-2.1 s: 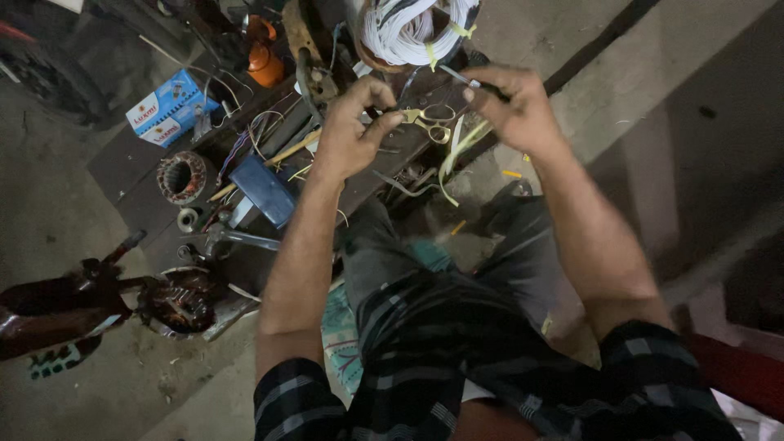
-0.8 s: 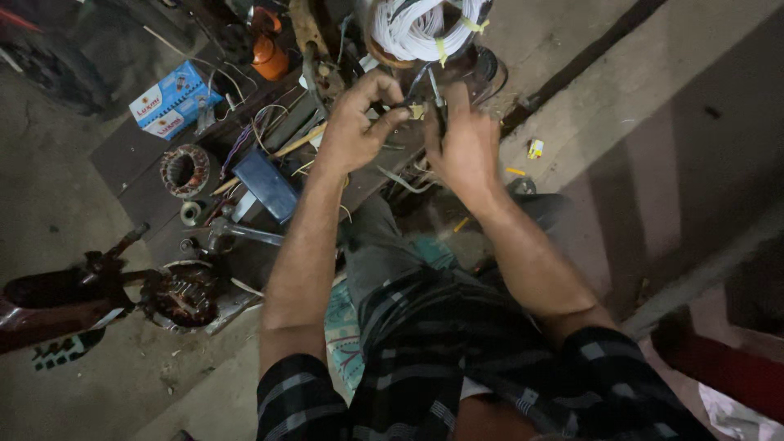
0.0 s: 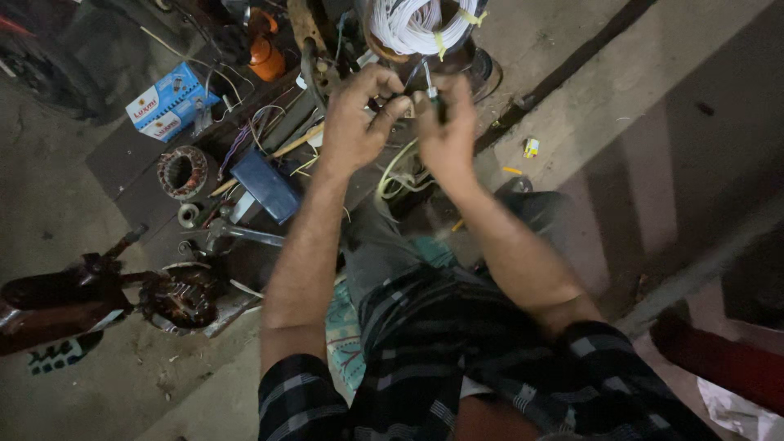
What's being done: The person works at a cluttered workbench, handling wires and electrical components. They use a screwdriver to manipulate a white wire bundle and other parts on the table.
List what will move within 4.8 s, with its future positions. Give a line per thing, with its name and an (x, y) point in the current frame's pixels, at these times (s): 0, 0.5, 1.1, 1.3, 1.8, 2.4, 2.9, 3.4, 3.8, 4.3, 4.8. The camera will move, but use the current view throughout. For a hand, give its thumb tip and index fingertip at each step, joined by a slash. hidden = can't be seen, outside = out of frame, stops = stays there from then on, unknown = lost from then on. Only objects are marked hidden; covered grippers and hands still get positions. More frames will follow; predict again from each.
green-handled screwdriver: (434, 96) (435, 93) (409, 100) stops
pale yellow tying strip: (392, 169) (417, 193) (521, 178) (486, 190) (416, 123) (447, 118) (453, 188) (438, 175) (434, 169) (432, 188) (410, 152)
left hand: (409, 100)/(397, 88) (404, 91)/(394, 75) (383, 97)/(386, 62) (450, 146)/(438, 104) (337, 114)/(345, 103) (452, 275)/(465, 252) (448, 194)/(447, 176) (432, 186)/(431, 172) (435, 178)/(429, 156) (422, 171)/(416, 165) (399, 146)/(398, 149)
right hand: (419, 96)/(430, 90) (421, 87)/(429, 69) (499, 93)/(473, 95) (497, 82)/(472, 84) (505, 138)/(499, 145) (488, 146)/(486, 146) (457, 200)/(464, 196) (445, 179)/(443, 169) (445, 166)/(447, 162) (432, 177)/(435, 167) (419, 156)/(424, 151)

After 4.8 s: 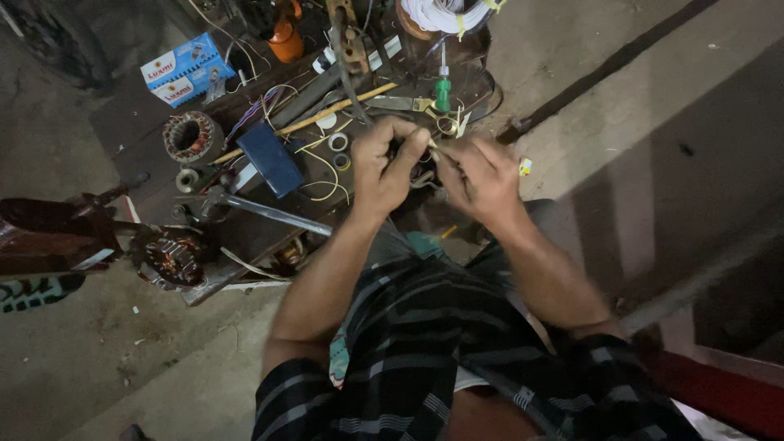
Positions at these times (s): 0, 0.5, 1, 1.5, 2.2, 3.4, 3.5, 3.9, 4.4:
green-handled screwdriver: (442, 85) (442, 85) (445, 74) (450, 68) (447, 84) (461, 187) (454, 204) (382, 150) hidden
pale yellow tying strip: (432, 143) (467, 31) hidden hidden hidden (479, 18) (465, 20) (469, 32) (476, 36)
left hand: (423, 135)/(421, 138) (435, 101)/(430, 92) (457, 88)/(455, 83) (464, 79)/(467, 79) (459, 107)/(467, 77) (493, 176)/(489, 172) (475, 196)/(472, 186) (396, 195)/(391, 185) (357, 148)/(345, 129)
right hand: (439, 149)/(446, 143) (473, 46)/(474, 40) (474, 9)/(484, 4) outside (478, 9)/outside (464, 23)/outside (483, 17)/(480, 2) (492, 60)/(491, 57) (511, 55)/(512, 65)

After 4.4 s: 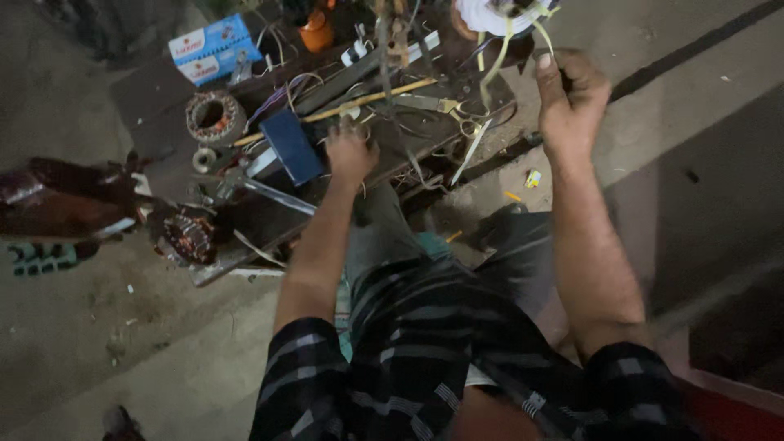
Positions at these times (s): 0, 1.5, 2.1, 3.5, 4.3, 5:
pale yellow tying strip: (510, 37) (484, 47) (484, 46) (477, 51) (481, 62) (482, 48)
left hand: (373, 144)/(363, 125) (463, 67)/(452, 56) (464, 74)/(456, 59) (455, 75)/(449, 57) (450, 104)/(474, 86) (445, 73)/(452, 72)
right hand: (543, 58)/(543, 68) (507, 38)/(514, 32) (507, 40)/(512, 36) (466, 76)/(465, 65) (462, 112)/(467, 109) (502, 76)/(489, 63)

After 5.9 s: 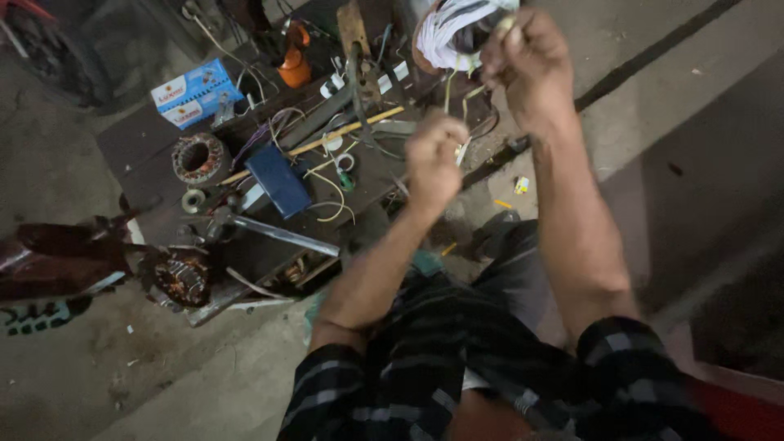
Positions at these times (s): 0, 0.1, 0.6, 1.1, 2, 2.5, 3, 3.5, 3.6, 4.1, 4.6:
pale yellow tying strip: (472, 88) (466, 97) (458, 101) (449, 105) (426, 80) (435, 73) (437, 90) (434, 100) (435, 103) (448, 103) (444, 113)
left hand: (451, 137)/(458, 139) (465, 148)/(475, 150) (497, 61)/(496, 58) (512, 42)/(514, 36) (448, 113)/(458, 114) (422, 114)/(433, 121) (428, 121)/(419, 107) (440, 165)/(437, 156) (437, 155)/(438, 152) (438, 122)/(446, 98) (425, 110)/(431, 114)
right hand: (513, 26)/(504, 36) (502, 33)/(496, 40) (475, 95)/(479, 77) (440, 130)/(440, 134) (435, 67)/(454, 67) (437, 94)/(449, 84) (446, 123)/(439, 114) (454, 146)/(435, 125) (448, 150)/(439, 129) (453, 127)/(448, 137) (462, 137)/(464, 126)

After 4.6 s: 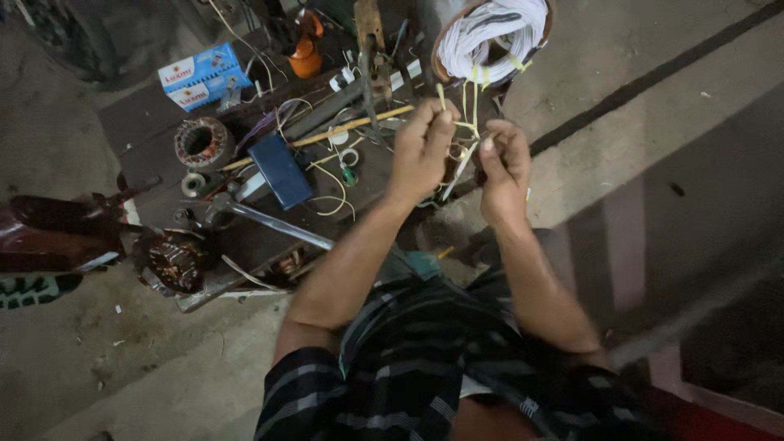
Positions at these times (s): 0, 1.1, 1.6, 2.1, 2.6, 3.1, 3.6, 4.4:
pale yellow tying strip: (470, 116) (483, 113) (511, 105) (522, 121) (509, 102) (497, 114) (500, 119) (492, 112)
left hand: (451, 112)/(457, 116) (460, 154)/(461, 144) (489, 160)/(488, 159) (495, 174)/(488, 170) (506, 172)/(512, 151) (499, 148)/(510, 131) (499, 157)/(507, 144) (478, 126)/(482, 90)
right hand: (486, 143)/(488, 131) (522, 115)/(509, 127) (554, 118)/(547, 108) (561, 112)/(589, 97) (554, 108)/(564, 100) (524, 153)/(524, 157) (501, 180)/(493, 116) (497, 123)/(504, 116)

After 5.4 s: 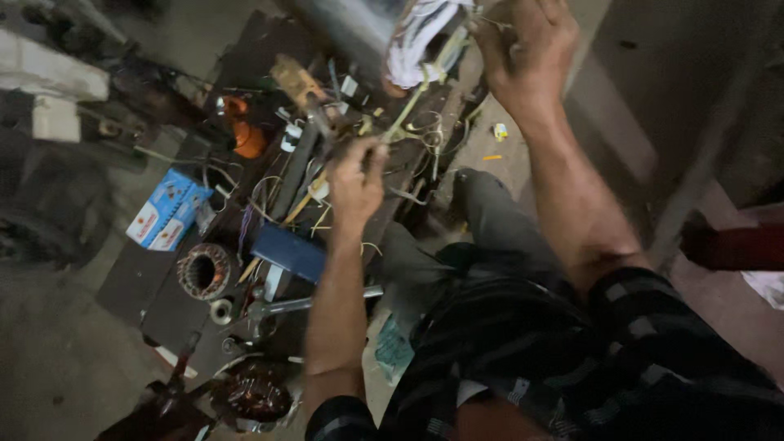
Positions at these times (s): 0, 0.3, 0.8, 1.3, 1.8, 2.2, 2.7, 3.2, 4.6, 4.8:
pale yellow tying strip: (419, 91) (426, 76) (437, 76) (444, 66) (439, 62) (437, 62) (432, 58) (437, 54) (423, 75) (400, 85)
brass-handled scissors: (290, 130) (290, 130) (290, 130) (290, 130) hidden hidden hidden (445, 190) (494, 170) (486, 165)
left hand: (386, 146)/(381, 143) (434, 166)/(433, 156) (454, 131)/(451, 128) (423, 97)/(430, 115) (412, 67)/(422, 83) (401, 66)/(412, 82) (403, 75)/(418, 91) (402, 70)/(410, 95) (390, 84)/(400, 106) (365, 95)/(376, 115)
right hand: (487, 30)/(499, 28) (500, 81)/(483, 87) (493, 1)/(488, 34) (459, 107)/(471, 107) (461, 150)/(444, 135) (439, 128)/(441, 115) (450, 134)/(460, 136) (451, 208)/(460, 218) (528, 216)/(526, 207) (524, 214)/(518, 203)

